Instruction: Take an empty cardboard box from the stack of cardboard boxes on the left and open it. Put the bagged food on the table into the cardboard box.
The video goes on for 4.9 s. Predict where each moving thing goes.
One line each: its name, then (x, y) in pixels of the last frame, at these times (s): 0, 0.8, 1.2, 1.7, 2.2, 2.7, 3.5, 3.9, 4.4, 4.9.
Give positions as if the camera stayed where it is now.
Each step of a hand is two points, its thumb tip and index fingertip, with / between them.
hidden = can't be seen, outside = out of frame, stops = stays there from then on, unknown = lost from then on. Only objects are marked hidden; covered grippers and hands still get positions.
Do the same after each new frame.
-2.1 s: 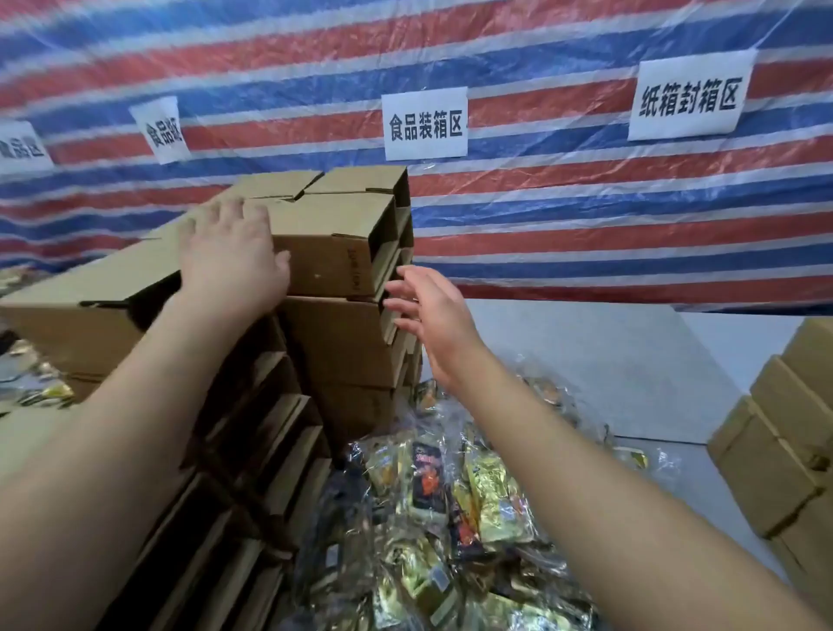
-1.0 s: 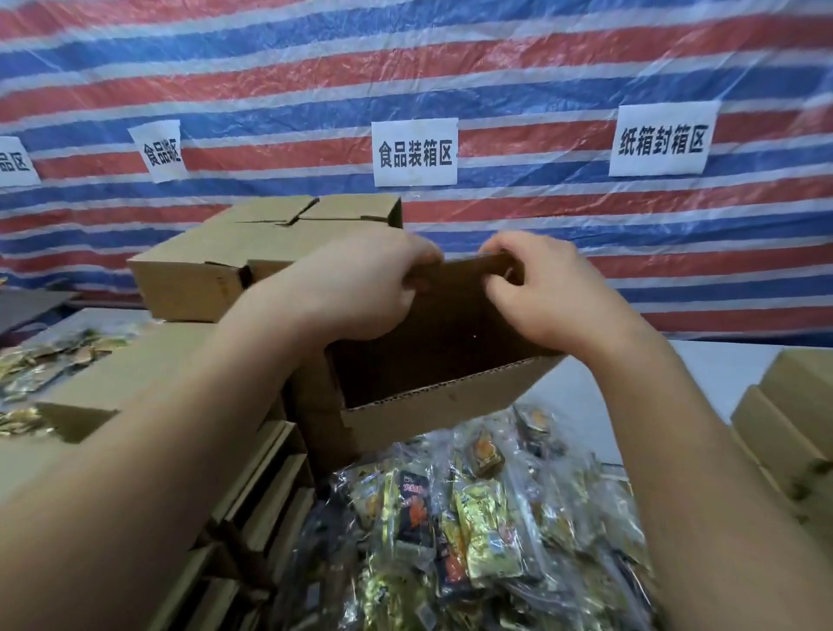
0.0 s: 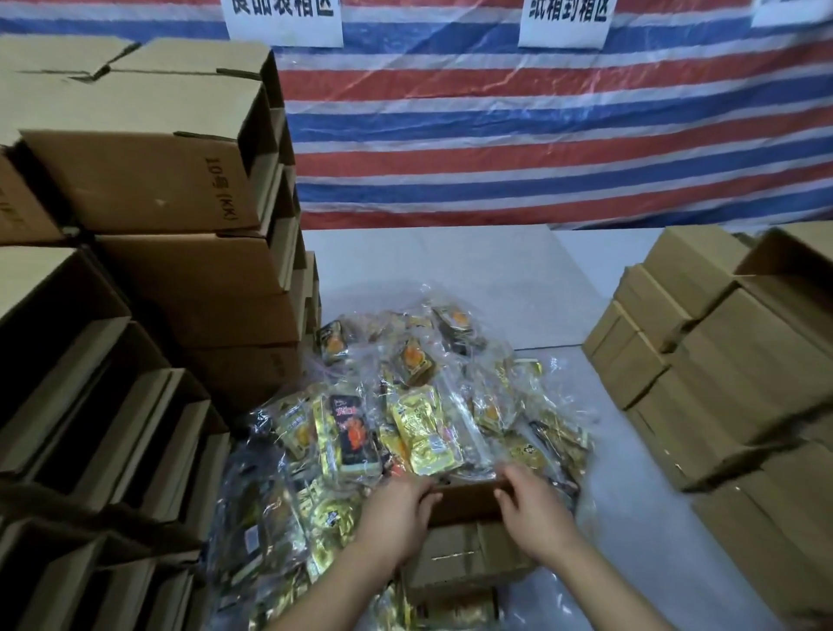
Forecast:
small open cardboard box: (466, 540) (479, 535) (475, 534) (485, 526) (480, 527) (480, 527) (480, 527) (480, 527) (480, 527) (484, 548)
clear bag of gold snack packets: (426, 429) (426, 429) (426, 429) (434, 413) (436, 409) (452, 343) (504, 346) (515, 372) (527, 429) (451, 548)
left hand: (439, 485)/(437, 491) (456, 462)/(431, 453) (452, 407)/(386, 401) (458, 427)/(395, 396) (434, 412)/(391, 394) (464, 344)/(442, 316) (511, 352)/(504, 329) (512, 356)/(485, 304) (428, 484)/(414, 459) (415, 489)/(422, 508)
right hand: (495, 490)/(493, 480) (496, 485)/(491, 473) (506, 483)/(500, 450) (511, 472)/(505, 446) (515, 445)/(513, 426) (447, 342)/(468, 308) (480, 322)/(444, 338) (493, 331)/(456, 332) (513, 431)/(474, 411) (448, 572)/(443, 565)

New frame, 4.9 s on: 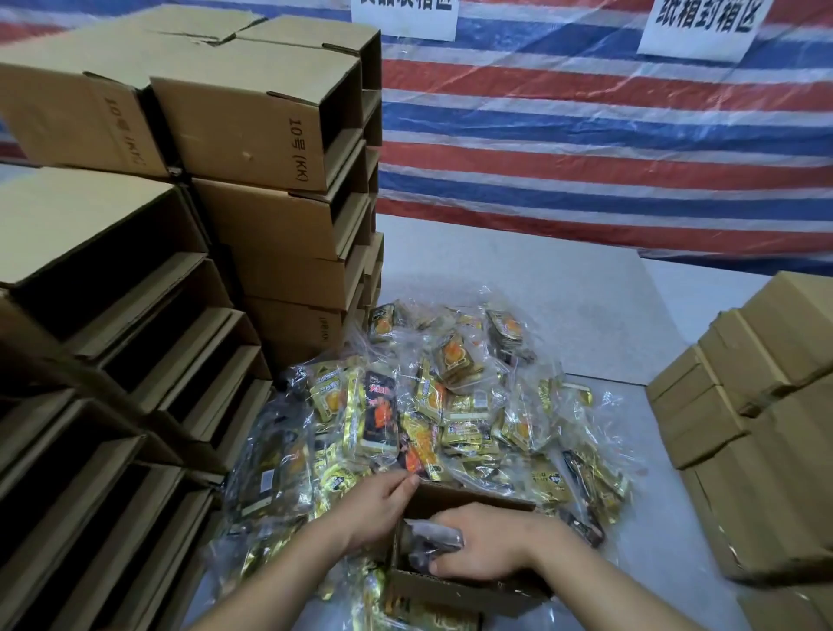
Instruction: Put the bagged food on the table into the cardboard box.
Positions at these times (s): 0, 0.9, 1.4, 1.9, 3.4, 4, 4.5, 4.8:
small open cardboard box: (469, 553) (464, 546) (484, 543) stops
clear bag of gold snack packets: (436, 543) (431, 553) (468, 558) stops
clear bag of black and gold snack packets: (374, 411) (374, 411) (374, 411) (374, 402) (484, 340) (526, 345) (539, 350) (559, 389)
left hand: (418, 477)/(421, 497) (418, 476)/(422, 493) (396, 426)/(395, 422) (396, 425)/(343, 400) (487, 333)/(470, 303) (480, 344)/(482, 355) (475, 366)/(485, 399) (428, 446)/(432, 451)
right hand: (428, 565)/(425, 557) (440, 548)/(449, 560) (462, 481)/(451, 484) (502, 451)/(489, 448) (466, 319)/(477, 326) (540, 321)/(498, 319) (555, 327)/(513, 314) (556, 387)/(535, 352)

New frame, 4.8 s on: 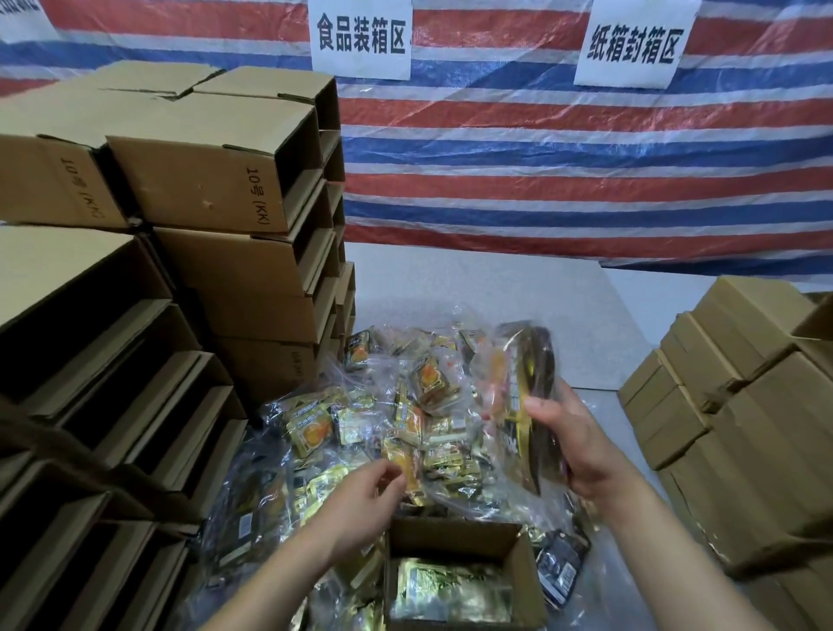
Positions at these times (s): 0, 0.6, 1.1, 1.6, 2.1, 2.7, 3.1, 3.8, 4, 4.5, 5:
small open cardboard box: (462, 576) (456, 584) (441, 574) (449, 578) (444, 575) (447, 570) (451, 572) (497, 537) (508, 534) (567, 484) (594, 474)
clear bag of black and gold snack packets: (523, 406) (437, 561) (413, 565) (423, 576) (416, 574) (451, 562) stops
left hand: (406, 473)/(411, 478) (392, 500)/(407, 514) (382, 501)/(392, 528) (385, 501)/(396, 525) (384, 503)/(395, 529) (385, 499)/(398, 516) (384, 500)/(399, 517) (438, 457)/(446, 468) (443, 462)/(449, 457) (516, 449)/(477, 431) (544, 423)/(534, 414)
right hand: (518, 405)/(499, 371) (439, 585)/(412, 525) (430, 595)/(406, 548) (416, 554)/(414, 559) (415, 560)/(428, 593) (434, 509)/(437, 516) (458, 523)/(444, 512) (487, 493)/(499, 497) (500, 495)/(512, 498) (569, 459)/(581, 474) (609, 461)/(620, 472)

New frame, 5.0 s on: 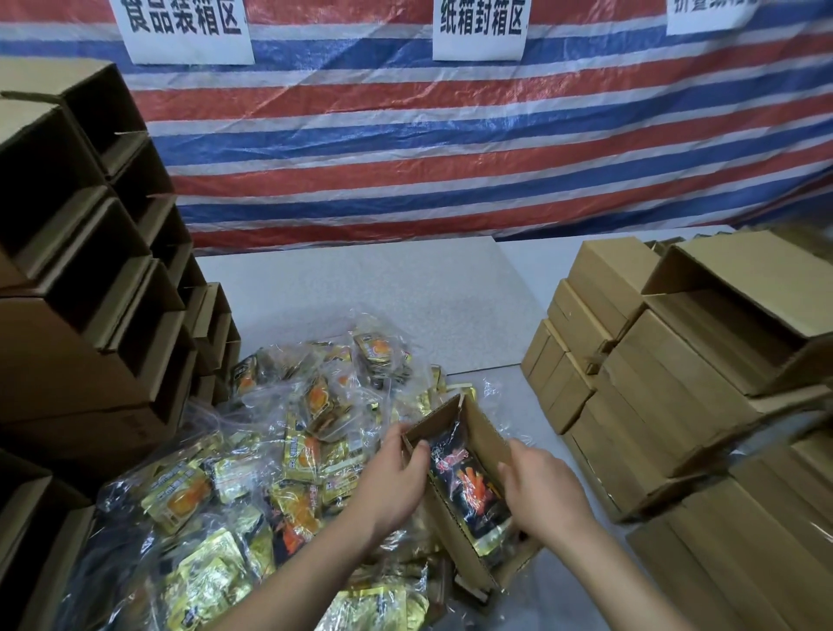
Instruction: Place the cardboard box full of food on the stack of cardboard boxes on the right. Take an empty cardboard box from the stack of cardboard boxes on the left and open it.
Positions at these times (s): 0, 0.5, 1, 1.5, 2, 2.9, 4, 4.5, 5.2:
small open cardboard box: (469, 494) (519, 397) (517, 360) (519, 368) (512, 356) (495, 322) stops
left hand: (427, 436)/(421, 426) (470, 399)/(451, 383) (435, 430)/(422, 404) (429, 437)/(420, 409) (428, 438)/(421, 409) (429, 436)/(422, 410) (422, 412)/(415, 388) (379, 436)/(379, 403) (241, 425)/(248, 401)
right hand: (500, 458)/(511, 467) (554, 378)/(558, 381) (545, 352)/(546, 348) (550, 361)/(550, 357) (541, 344)/(542, 338) (518, 317)/(523, 306) (502, 305)/(512, 292) (445, 338)/(454, 318) (292, 364)/(296, 339)

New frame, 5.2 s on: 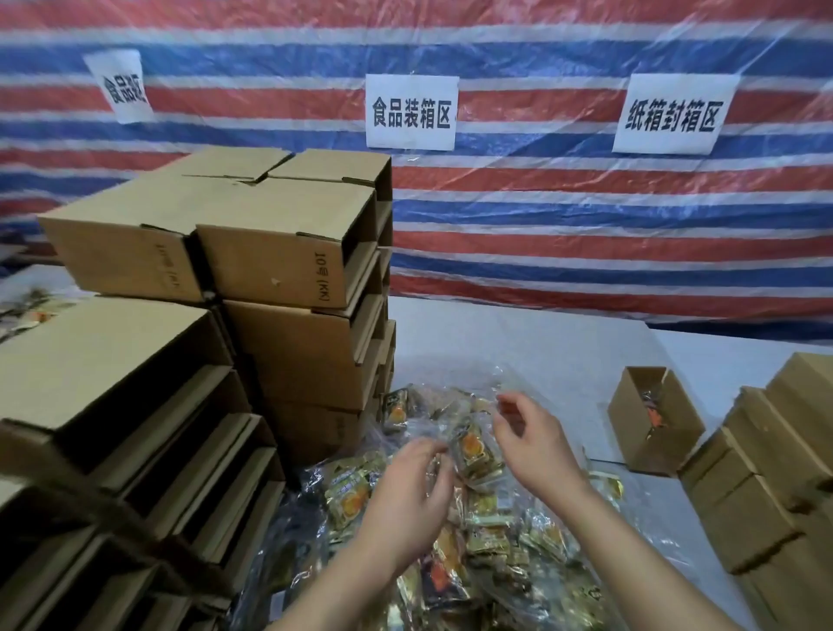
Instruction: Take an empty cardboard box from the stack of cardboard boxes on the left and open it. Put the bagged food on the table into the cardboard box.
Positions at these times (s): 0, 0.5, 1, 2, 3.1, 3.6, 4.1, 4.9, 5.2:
small open cardboard box: (286, 243) (285, 237) (296, 238) (502, 320) outside outside outside outside outside
clear bag of gold and orange snack packets: (475, 450) (475, 450) (475, 450) (475, 450) (475, 450) (475, 450) (474, 449) (462, 439) (471, 444)
left hand: (455, 456)/(455, 437) (355, 248)/(317, 204) (336, 238)/(335, 222) (442, 240)/(462, 237) (442, 616)/(459, 618) (446, 615)/(457, 610) (487, 463)/(466, 450) (478, 460)/(466, 459) (476, 444)/(474, 450)
right hand: (493, 414)/(493, 391) (393, 264)/(392, 244) (402, 254)/(402, 234) (551, 260)/(561, 269) outside outside/(526, 627) outside/(522, 619) (532, 568)/(540, 588) (536, 512)/(533, 529)

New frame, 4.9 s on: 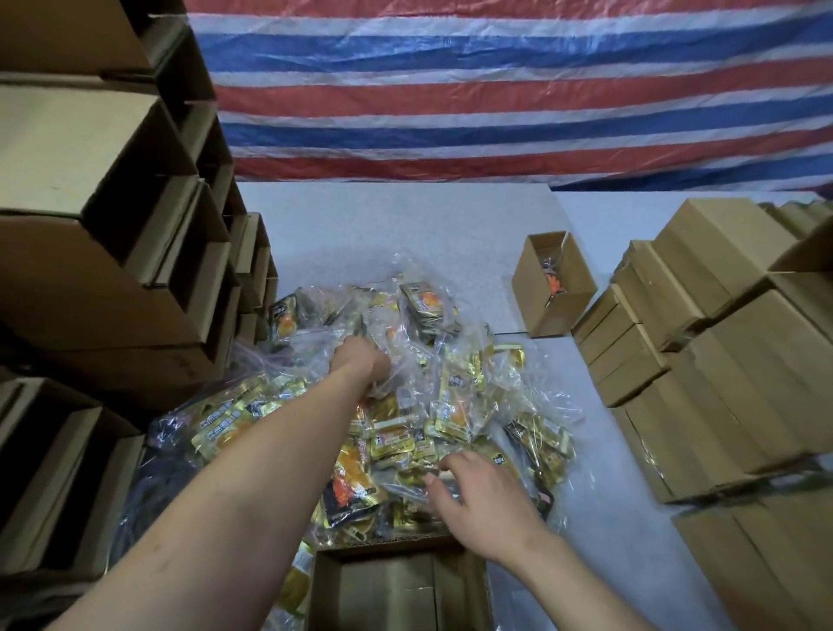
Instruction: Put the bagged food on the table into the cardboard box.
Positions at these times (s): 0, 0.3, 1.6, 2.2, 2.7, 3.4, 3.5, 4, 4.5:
small open cardboard box: (401, 588) (401, 588) (401, 588) (397, 611) (396, 598) stops
clear bag of gold and orange snack packets: (362, 341) (368, 347) (464, 426) (389, 573) (394, 586) (372, 585) (369, 587) stops
left hand: (376, 363)/(364, 364) (368, 350)/(367, 356) (351, 451)/(359, 408) (338, 531)/(351, 531) (336, 520)/(352, 540) (334, 525)/(349, 540) (336, 528)/(351, 540) (332, 532)/(348, 544) (331, 532)/(347, 548)
right hand: (428, 476)/(441, 483) (431, 416)/(430, 432) (462, 391)/(443, 385) (385, 604)/(344, 566) (382, 618)/(368, 564) (388, 612)/(386, 561) (387, 616)/(390, 568) (364, 607)/(389, 609) (370, 578)/(389, 611)

